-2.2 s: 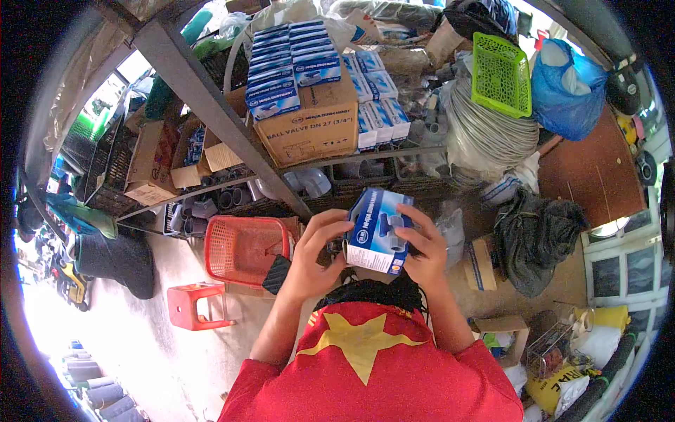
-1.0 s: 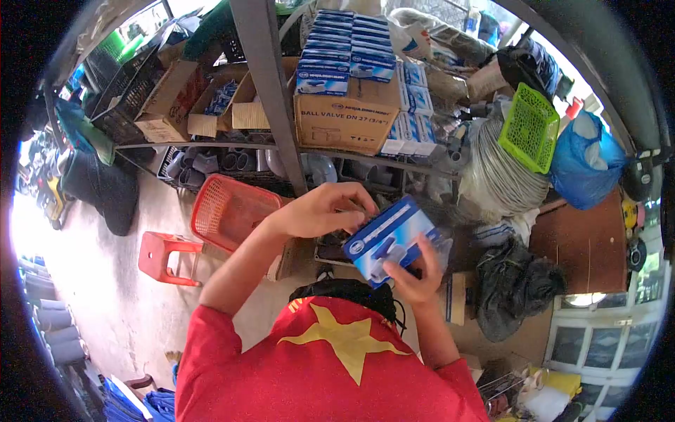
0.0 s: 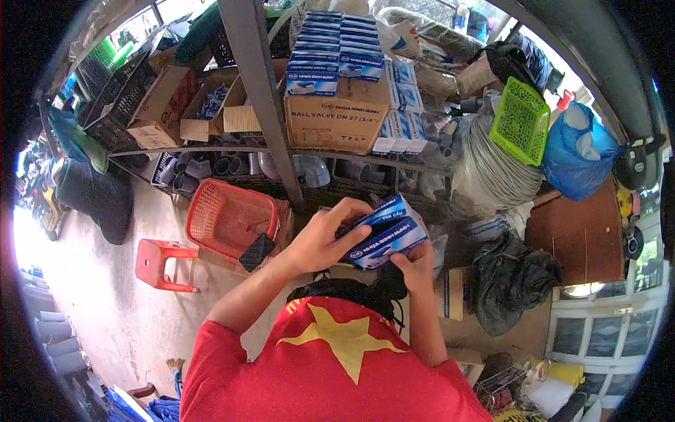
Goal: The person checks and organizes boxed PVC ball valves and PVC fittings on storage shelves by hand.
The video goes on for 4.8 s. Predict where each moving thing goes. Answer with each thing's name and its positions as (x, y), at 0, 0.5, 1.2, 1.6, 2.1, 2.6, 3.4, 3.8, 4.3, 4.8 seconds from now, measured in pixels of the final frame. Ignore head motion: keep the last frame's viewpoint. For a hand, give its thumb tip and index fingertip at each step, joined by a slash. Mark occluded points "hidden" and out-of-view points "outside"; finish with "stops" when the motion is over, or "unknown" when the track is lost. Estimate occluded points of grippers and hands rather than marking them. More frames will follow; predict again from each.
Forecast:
blue and white valve box: (384, 233) (378, 233) (368, 244) (367, 218) (377, 219) (386, 204) (350, 227) (396, 151) (407, 118) (412, 123)
gray PVC ball valve with blue handle: hidden hidden hidden hidden (366, 215) (376, 203) (314, 222) (285, 230) (284, 259) (320, 208)
black cloth: (390, 281) (388, 281) (381, 283) (382, 271) (384, 269) (385, 261) (396, 228) (401, 213) (410, 150) (385, 201)
left hand: (367, 231)/(369, 210) (351, 211)/(356, 208) (357, 226)/(363, 219) (346, 250)/(343, 230) (341, 245)/(342, 221) (336, 245)/(345, 235) (339, 239)/(342, 228) (270, 227)/(277, 215) (270, 256)/(282, 250) (311, 208)/(314, 195)
right hand: (390, 256)/(408, 211) (387, 255)/(406, 216) (381, 263)/(388, 220) (383, 241)/(390, 212) (389, 236)/(398, 211) (397, 228)/(411, 204) (358, 231)/(373, 199) (424, 160)/(419, 159) (424, 119)/(425, 128) (402, 195)/(405, 168)

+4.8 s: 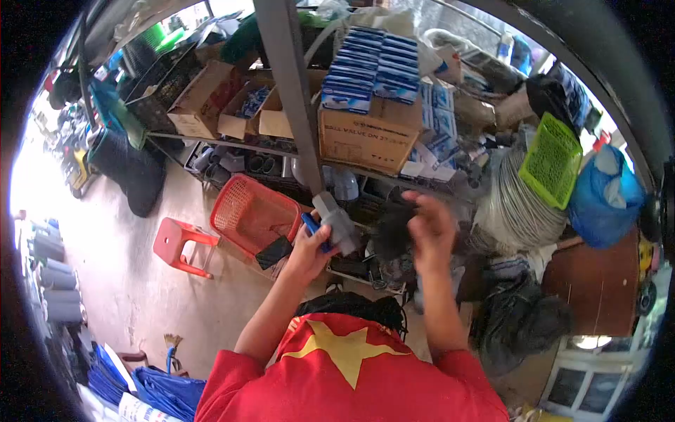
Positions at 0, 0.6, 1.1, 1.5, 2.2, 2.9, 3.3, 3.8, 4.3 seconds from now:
gray PVC ball valve with blue handle: (333, 223) (358, 210) (352, 217) (349, 219) (348, 221) (354, 226) (353, 225) (364, 233) (368, 235)
black cloth: (393, 227) (400, 230) (421, 243) (429, 246) (409, 236) (398, 241) (381, 260) (391, 237) (425, 241)
left hand: (324, 221)/(331, 209) (351, 209)/(361, 207) (341, 210)/(351, 210) (341, 213)/(349, 212) (344, 215)/(347, 216) (350, 218)/(355, 217) (347, 219)/(355, 218) (369, 249)/(369, 215) (353, 222)/(363, 216)
right hand: (410, 223)/(418, 197) (412, 235)/(422, 223) (435, 235)/(436, 226) (428, 233)/(433, 230) (433, 227)/(433, 232) (415, 242)/(418, 232) (396, 250)/(406, 227) (364, 268)/(418, 216) (371, 267)/(395, 237)

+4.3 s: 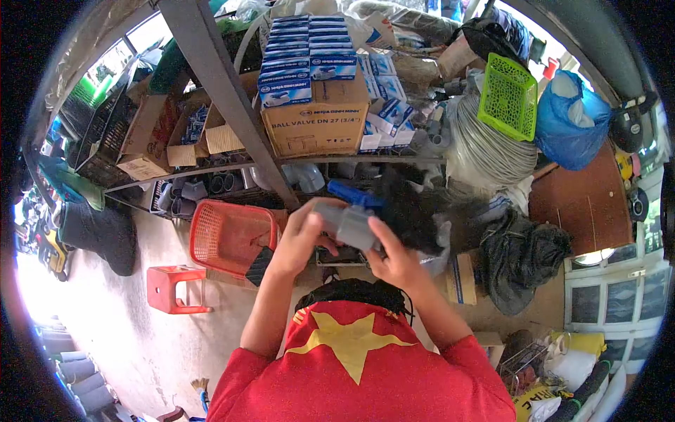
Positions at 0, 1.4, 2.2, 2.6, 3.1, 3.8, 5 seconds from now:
gray PVC ball valve with blue handle: (347, 223) (347, 223) (335, 234) (349, 233) (354, 231) (366, 225) (391, 234)
black cloth: (407, 211) (364, 246) (369, 242) (366, 238) (384, 236) hidden hidden
left hand: (328, 215)/(335, 205) (338, 237)/(339, 207) (330, 225)/(327, 210) (352, 222)/(349, 205) (322, 210)/(340, 213) (340, 226)/(340, 205) (364, 235)/(369, 213)
right hand: (361, 253)/(375, 217) (374, 247)/(370, 204) (360, 265)/(382, 191) (338, 252)/(359, 190) (351, 261)/(377, 187) (371, 239)/(391, 186) (388, 248)/(430, 203)

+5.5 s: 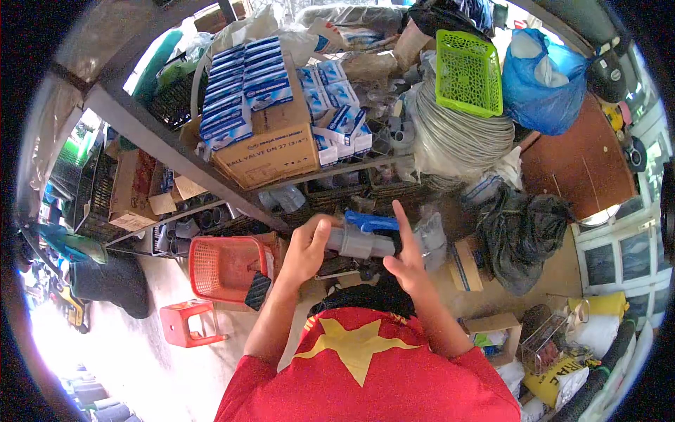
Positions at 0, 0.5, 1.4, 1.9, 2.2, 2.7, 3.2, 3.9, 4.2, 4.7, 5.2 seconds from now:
blue and white valve box: (342, 124) (342, 124) (342, 124) (341, 123) (374, 135) (437, 171) (444, 177) (457, 188) (460, 187) (477, 200) (470, 211)
gray PVC ball valve with blue handle: (360, 241) (411, 210) (440, 174) (476, 209) (477, 194) (468, 157) (467, 165) (456, 193) (461, 184) (476, 193) hidden
black cloth: (388, 269) (440, 194) (440, 214) (479, 232) (472, 230) (485, 173) (497, 170) (495, 185) (508, 188) (502, 203) (496, 204)
left hand: (333, 221)/(335, 220) (385, 196)/(379, 201) (422, 180)/(424, 185) (344, 128)/(327, 141) (372, 146)/(351, 134) (430, 193)/(424, 156) (430, 199)/(427, 167) (436, 210)/(424, 171) (445, 202)/(434, 167) (463, 204)/(446, 166) (453, 194)/(451, 189)
right hand: (390, 259)/(397, 204) (425, 223)/(446, 168) (440, 186)/(441, 179) (480, 212)/(479, 215) (481, 200)/(480, 201) (474, 172)/(471, 158) (481, 180)/(484, 165) (482, 189)/(479, 177) (502, 200)/(504, 172) (486, 210)/(488, 193) (480, 215)/(486, 187)

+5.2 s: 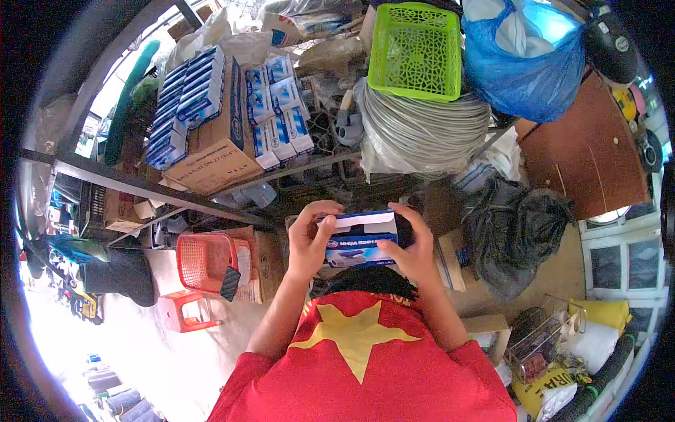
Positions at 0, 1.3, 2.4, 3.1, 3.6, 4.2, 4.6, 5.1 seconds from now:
blue and white valve box: (359, 239) (350, 245) (197, 131) (196, 121) stops
blue and white valve box: (167, 135) (167, 135) (167, 135) (167, 135) (168, 134) (137, 152) (112, 238) (132, 273)
black cloth: (404, 230) (392, 223) (208, 168) (215, 137) (221, 227) (190, 220) (164, 178) (172, 178)
left hand: (335, 219)/(335, 212) (329, 238)/(337, 219) (186, 237)/(185, 227) (125, 191)/(130, 190) (153, 136)/(159, 144) (121, 174)/(126, 166) (106, 254)/(108, 247) (127, 290)/(128, 282)
right hand: (377, 243)/(392, 206) (366, 251)/(368, 233) (199, 141)/(220, 116) (203, 128)/(215, 122) (213, 219)/(219, 215) (185, 214)/(188, 196) (156, 182)/(163, 155) (157, 158)/(169, 148)

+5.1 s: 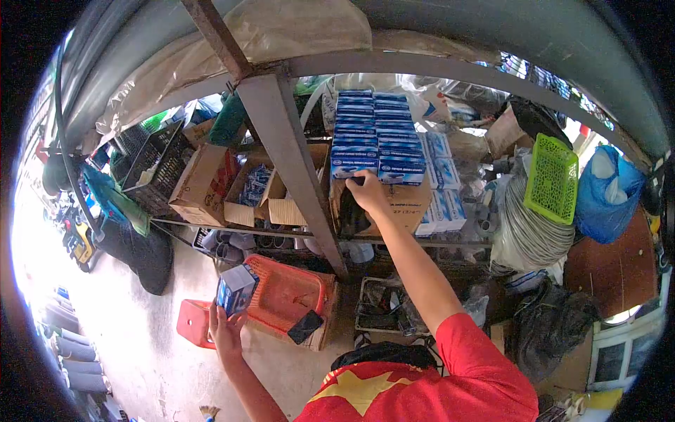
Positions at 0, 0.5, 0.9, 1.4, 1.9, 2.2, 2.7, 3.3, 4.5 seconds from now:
blue and white valve box: (236, 291) (250, 292) (262, 290) (272, 298) (362, 302) (371, 300) (376, 308) (392, 311) (381, 309)
black cloth: (352, 209) (383, 225) (394, 214) (392, 219) (361, 335) (412, 314) (415, 307) (424, 315) (408, 324)
left hand: (218, 308)/(218, 296) (229, 308)/(231, 297) (240, 306)/(241, 295) (247, 314)/(249, 302) (334, 312)/(338, 296) (371, 315)/(357, 292) (378, 324)/(364, 293) (385, 329)/(380, 296) (378, 321)/(357, 300)
right hand: (348, 180)/(357, 175) (395, 183)/(400, 185) (392, 181)/(400, 183) (390, 193)/(396, 190) (373, 319)/(375, 291) (401, 306)/(417, 287) (418, 312)/(423, 277) (397, 329)/(415, 295) (417, 317)/(412, 292)

